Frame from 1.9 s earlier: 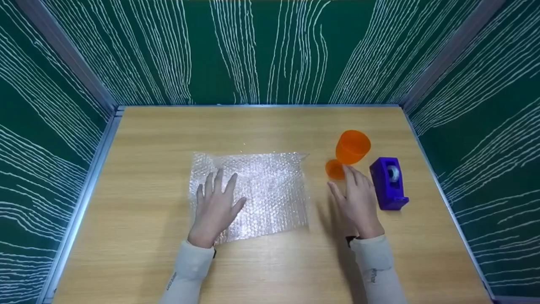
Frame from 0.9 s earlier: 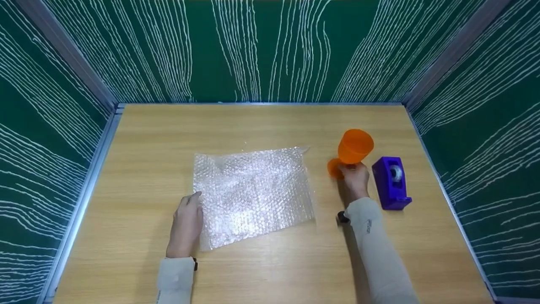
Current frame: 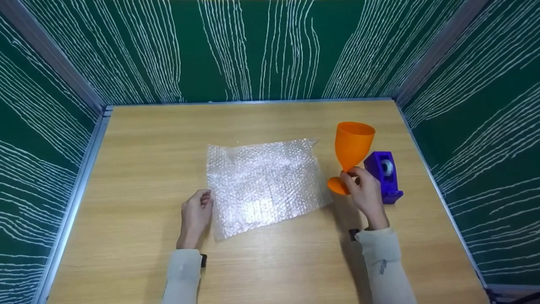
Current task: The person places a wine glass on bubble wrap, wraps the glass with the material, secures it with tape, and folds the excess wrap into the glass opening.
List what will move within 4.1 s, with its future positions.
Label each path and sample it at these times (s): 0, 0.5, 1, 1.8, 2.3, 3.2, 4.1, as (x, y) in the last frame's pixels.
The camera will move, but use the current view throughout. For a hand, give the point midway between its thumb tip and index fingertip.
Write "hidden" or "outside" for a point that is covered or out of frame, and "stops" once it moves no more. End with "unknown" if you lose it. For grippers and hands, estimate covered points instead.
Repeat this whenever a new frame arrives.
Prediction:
orange plastic wine glass: (350, 155) (308, 167) (261, 180) (251, 186) (251, 186) (259, 187) (262, 187)
sheet of bubble wrap: (267, 186) (283, 182) (291, 178) (291, 176) (291, 179) stops
left hand: (223, 194) (243, 190) (250, 186) (251, 184) (249, 182) (259, 181) (265, 177)
right hand: (353, 172) (315, 190) (275, 202) (267, 199) (268, 189) (275, 182) (278, 181)

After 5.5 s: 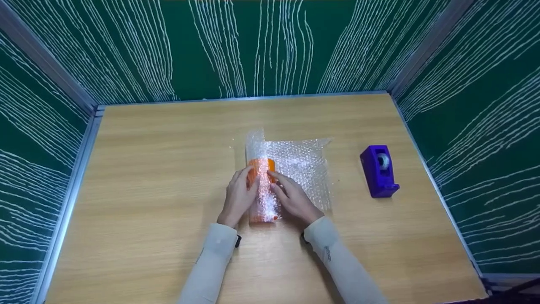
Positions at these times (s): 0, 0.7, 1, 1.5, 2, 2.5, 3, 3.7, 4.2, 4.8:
orange plastic wine glass: (264, 185) (266, 186) (263, 185) (267, 185) (266, 186) (267, 187) (270, 189) (272, 187) (273, 187) (276, 187)
left hand: (267, 170) (271, 171) (266, 171) (267, 170) (267, 170) (270, 169) (274, 172) (278, 172) stops
right hand: (280, 177) (290, 178) (286, 176) (287, 176) (287, 176) (288, 177) (291, 177) stops

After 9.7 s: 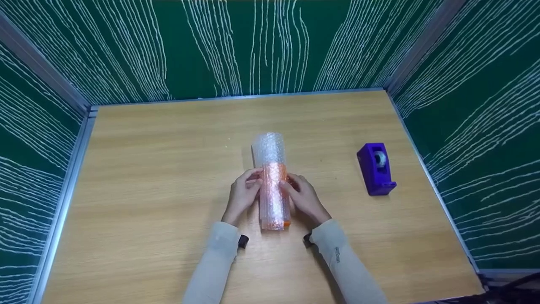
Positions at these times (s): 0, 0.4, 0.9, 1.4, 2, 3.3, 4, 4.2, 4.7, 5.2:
piece of clear tape: hidden hidden hidden hidden hidden hidden (392, 183) (393, 189) (387, 194) (349, 185)
left hand: (273, 172) (273, 172) (276, 174) (283, 173) stops
right hand: (293, 175) (292, 177) (292, 178) (297, 178) (325, 176) (400, 177) (407, 183) (403, 192) (395, 196) (360, 184)

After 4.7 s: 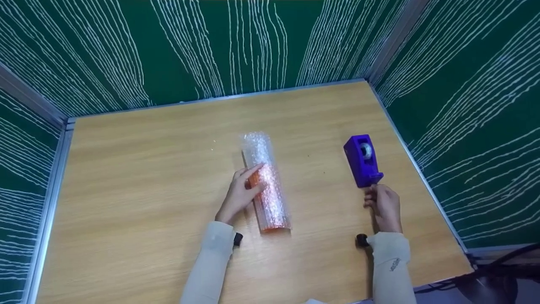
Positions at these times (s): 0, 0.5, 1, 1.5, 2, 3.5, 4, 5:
orange plastic wine glass: (267, 191) (267, 191) (268, 190) (269, 191) (269, 190) (268, 184) (267, 172) (264, 177)
sheet of bubble wrap: (266, 182) (266, 181) (266, 181) (267, 181) (267, 181) (266, 169) (268, 158) (268, 173)
piece of clear tape: (375, 183) (337, 178) (279, 175) (262, 176) (266, 173) hidden hidden hidden
left hand: (274, 173) (274, 172) (277, 171) (276, 172) (277, 171) (263, 156) (266, 159) (274, 183)
right hand: (383, 185) (348, 176) (292, 174) (270, 175) (277, 168) (282, 158) (284, 160) (284, 172)

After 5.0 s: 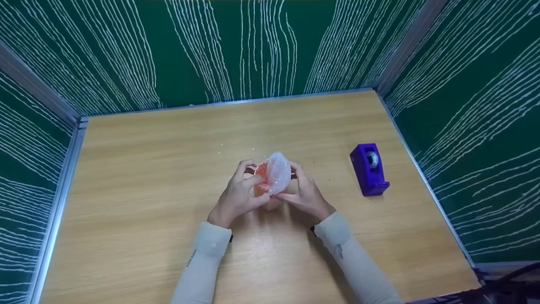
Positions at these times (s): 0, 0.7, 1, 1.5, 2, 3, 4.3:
right hand: (290, 177) (287, 182) (288, 182) (284, 184) (282, 186) (286, 185) (288, 189)

